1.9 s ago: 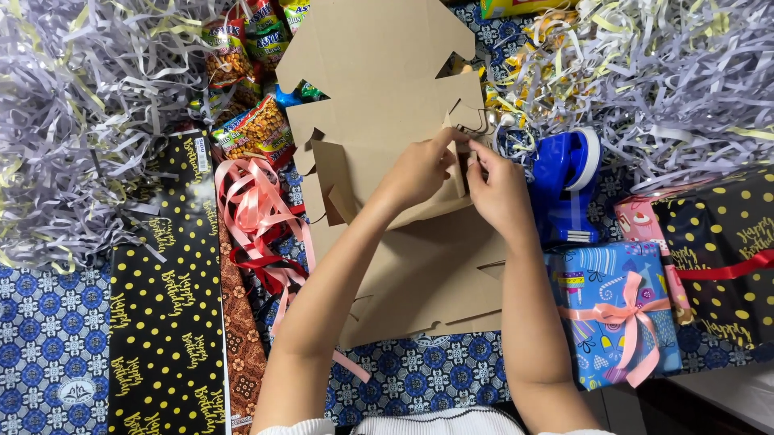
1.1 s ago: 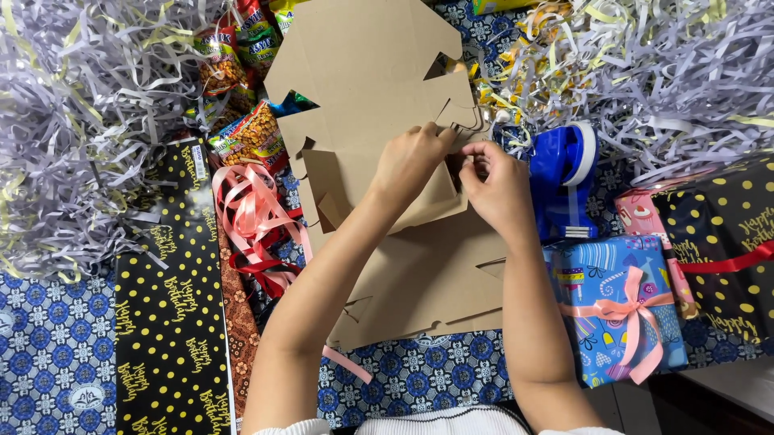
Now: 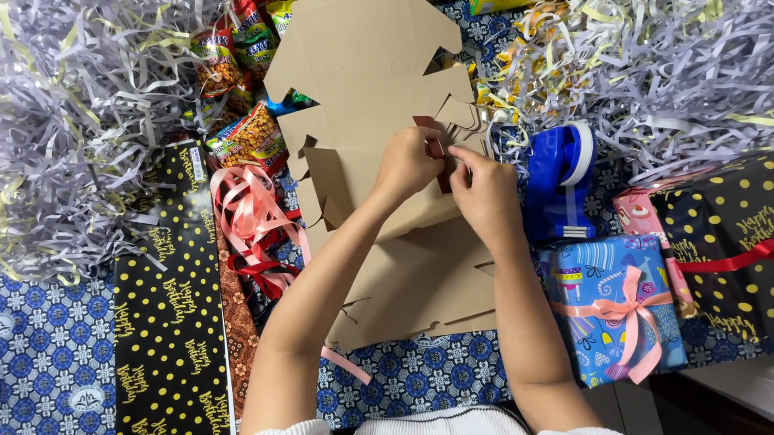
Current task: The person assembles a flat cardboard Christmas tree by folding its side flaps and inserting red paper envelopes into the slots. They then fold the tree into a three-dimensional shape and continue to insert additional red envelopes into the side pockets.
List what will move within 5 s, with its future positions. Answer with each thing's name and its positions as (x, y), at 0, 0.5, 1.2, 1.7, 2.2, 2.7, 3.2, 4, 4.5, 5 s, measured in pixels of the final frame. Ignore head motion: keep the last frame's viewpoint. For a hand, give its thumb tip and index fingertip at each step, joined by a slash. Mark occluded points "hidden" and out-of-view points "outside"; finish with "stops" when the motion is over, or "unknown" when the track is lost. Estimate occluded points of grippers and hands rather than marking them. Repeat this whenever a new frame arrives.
brown cardboard folding box with red patterned outside: (375, 123) (378, 122) (376, 123) (376, 131) (370, 142) (363, 166) stops
left hand: (441, 167)/(441, 155) (448, 152)/(459, 126) (445, 123)/(450, 141) (452, 155)/(449, 145) (461, 148)/(455, 131) (452, 151)/(448, 141) (454, 156)/(455, 147) (451, 154)/(456, 147) (450, 156)/(457, 149) (450, 162)/(446, 123)
right hand: (463, 167)/(449, 153) (462, 163)/(467, 117) (477, 157)/(484, 134) (474, 155)/(471, 154) (486, 167)/(473, 143) (485, 161)/(477, 155) (485, 160)/(477, 153) (482, 162)/(471, 157) (489, 162)/(475, 155) (488, 158)/(473, 155)

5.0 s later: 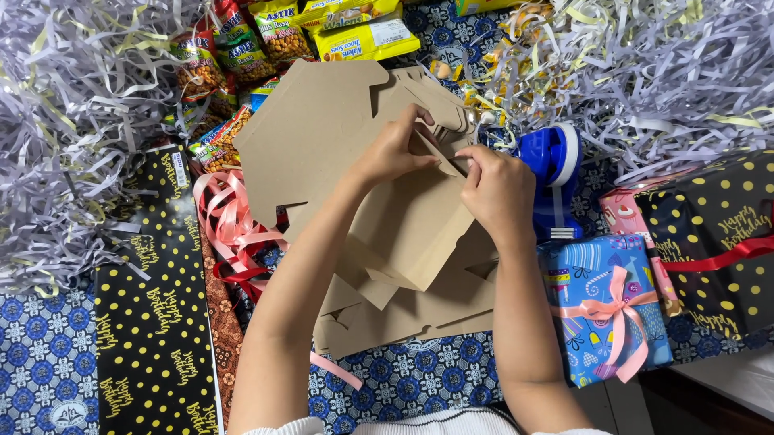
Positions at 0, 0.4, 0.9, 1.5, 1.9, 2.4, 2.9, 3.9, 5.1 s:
brown cardboard folding box with red patterned outside: (351, 169) (348, 171) (350, 171) (350, 171) (356, 166) (355, 163) (377, 137) (374, 116) (388, 102)
left hand: (436, 164)/(432, 126) (440, 160)/(431, 130) (441, 159)/(434, 134) (440, 163)/(439, 151) (447, 166)/(449, 162) (426, 191)/(442, 158) (393, 245)/(378, 186) (382, 213)/(380, 191) (386, 185)/(382, 177)
right hand: (474, 161)/(459, 158) (471, 161)/(461, 152) (473, 164)/(457, 158) (473, 167)/(459, 155) (469, 184)/(456, 176) (443, 219)/(428, 208) (447, 193)/(430, 212) (419, 171)/(396, 166) (410, 166)/(391, 174)

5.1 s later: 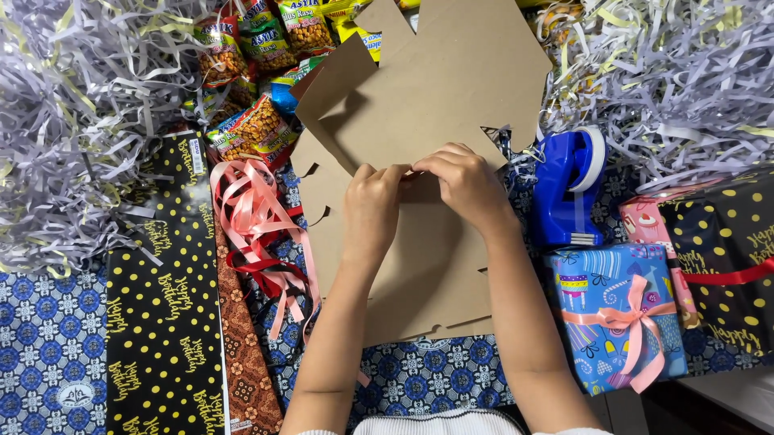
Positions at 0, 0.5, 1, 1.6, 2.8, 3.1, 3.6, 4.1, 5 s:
brown cardboard folding box with red patterned outside: (417, 97) (418, 108) (412, 120) (409, 129) (360, 129) (358, 124) (356, 123) (357, 119) (361, 115)
left hand: (409, 182)/(405, 174) (401, 167)/(372, 144) (333, 163)/(326, 157) (327, 166)/(343, 145) (356, 160)/(326, 143) (353, 163)/(327, 151) (371, 182)/(344, 145) (367, 190)/(352, 144) (344, 172)/(344, 155)
right hand: (436, 164)/(416, 170) (446, 187)/(436, 192) (403, 155)/(369, 145) (339, 165)/(359, 160) (425, 203)/(414, 191) (412, 210)/(400, 200) (397, 204)/(387, 178) (381, 202)/(372, 176) (370, 203)/(370, 184)

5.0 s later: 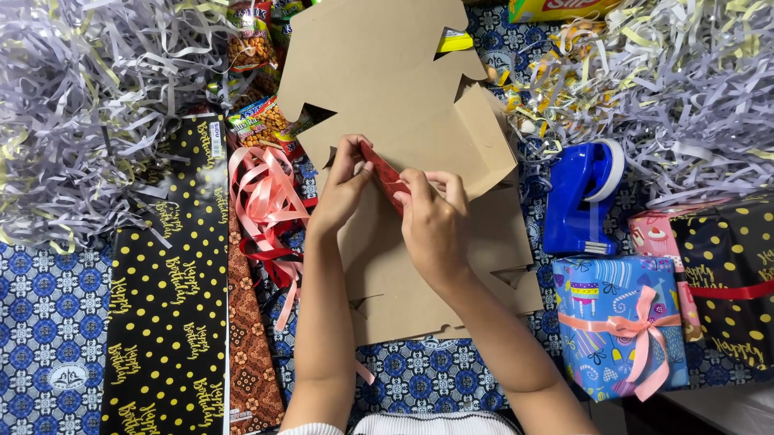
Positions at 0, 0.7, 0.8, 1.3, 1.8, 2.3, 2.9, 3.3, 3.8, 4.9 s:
brown cardboard folding box with red patterned outside: (394, 109) (404, 106) (405, 107) (415, 110) stops
left hand: (369, 164)/(371, 148) (379, 161)/(381, 127) (383, 160)/(383, 126) (388, 166)/(399, 145) (392, 160)/(398, 149) (412, 182)/(406, 142) (406, 173)/(403, 155) (406, 160)/(401, 159) (410, 167)/(400, 163) (412, 176)/(404, 165)
right hand: (397, 196)/(401, 177) (386, 192)/(393, 182) (388, 195)/(398, 178) (409, 206)/(405, 195) (416, 202)/(419, 189) (426, 194)/(428, 187) (410, 205)/(423, 185) (418, 204)/(422, 190) (419, 210)/(426, 200) (432, 204)/(429, 188)

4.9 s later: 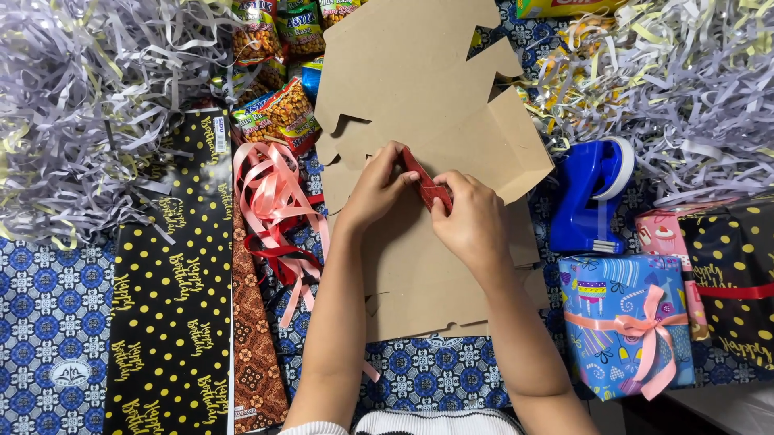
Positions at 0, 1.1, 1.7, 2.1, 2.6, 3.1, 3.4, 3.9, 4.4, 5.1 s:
brown cardboard folding box with red patterned outside: (426, 104) (425, 103) (426, 103) (426, 103) (434, 119) (435, 129) stops
left hand: (419, 173)/(410, 161) (419, 173)/(419, 148) (419, 174)/(418, 149) (421, 174)/(420, 145) (430, 173)/(388, 156) (403, 175)/(367, 146) (374, 177)/(360, 146) (390, 161)/(397, 138) (387, 176)/(372, 135) (384, 178)/(380, 130)
right hand: (439, 201)/(437, 185) (436, 197)/(434, 192) (435, 193)/(440, 181) (436, 190)/(437, 184) (423, 220)/(435, 188) (501, 190)/(508, 174) (495, 193)/(503, 177) (498, 193)/(501, 173) (409, 206)/(395, 189) (396, 203)/(397, 181)

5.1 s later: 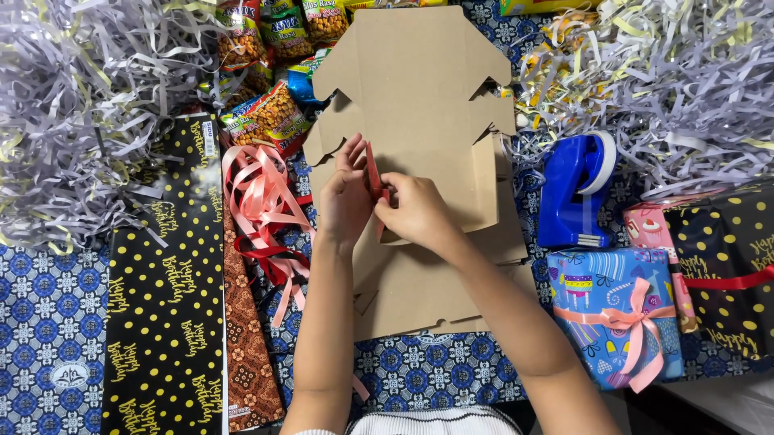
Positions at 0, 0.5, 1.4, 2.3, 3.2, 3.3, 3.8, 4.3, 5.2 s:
brown cardboard folding box with red patterned outside: (417, 127) (428, 122) (422, 122) (423, 119) (425, 115) stops
left hand: (366, 177)/(361, 131) (398, 164)/(402, 147) (409, 173)/(400, 133) (401, 163)/(404, 128) (391, 166)/(391, 130) (389, 167)/(393, 133) (393, 168)/(396, 136) (394, 167)/(397, 132) (401, 171)/(396, 142)
right hand: (378, 202)/(380, 180) (432, 188)/(426, 162) (439, 206)/(451, 192) (436, 194)/(459, 173) (421, 190)/(448, 158) (422, 190)/(445, 157) (422, 184)/(442, 154) (428, 183)/(465, 135) (439, 186)/(435, 155)

